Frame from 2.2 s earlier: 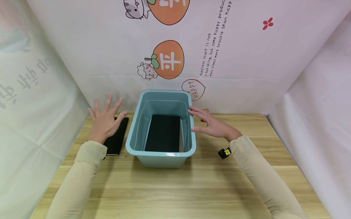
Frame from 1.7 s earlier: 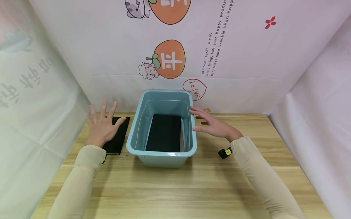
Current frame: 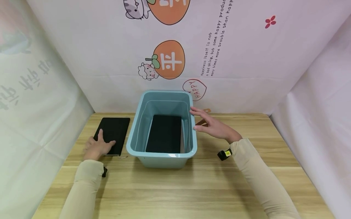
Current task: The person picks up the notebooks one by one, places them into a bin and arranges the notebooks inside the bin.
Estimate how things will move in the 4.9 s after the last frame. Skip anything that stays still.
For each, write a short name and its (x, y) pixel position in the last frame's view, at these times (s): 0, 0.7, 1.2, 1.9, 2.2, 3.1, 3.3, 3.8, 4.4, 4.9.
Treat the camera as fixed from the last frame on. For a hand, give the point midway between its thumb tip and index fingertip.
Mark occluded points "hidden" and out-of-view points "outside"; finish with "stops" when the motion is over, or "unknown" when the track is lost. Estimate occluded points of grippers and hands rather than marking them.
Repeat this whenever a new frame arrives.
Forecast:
black notebook: (111, 135) (111, 135) (112, 135) (110, 135) (111, 135) (110, 132) (110, 130) (110, 129) (106, 120) (101, 113)
left hand: (111, 135) (109, 138) (106, 141) (102, 142) (102, 139) (102, 129) (101, 126) (99, 123) (96, 117) (88, 111)

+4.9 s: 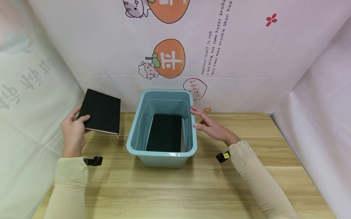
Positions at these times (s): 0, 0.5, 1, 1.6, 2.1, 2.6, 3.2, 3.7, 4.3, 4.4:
black notebook: (100, 111) (98, 104) (102, 95) (113, 94) (126, 98) (137, 97) (148, 96) (154, 96) (158, 99) (159, 101)
left hand: (88, 110) (83, 101) (85, 92) (97, 89) (111, 91) (124, 90) (134, 91) (141, 91) (146, 93) (148, 95)

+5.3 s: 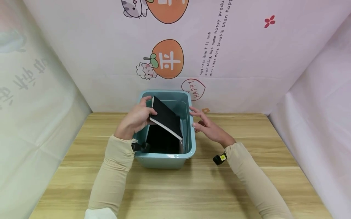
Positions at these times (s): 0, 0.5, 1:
black notebook: (166, 118) (164, 131) (162, 132)

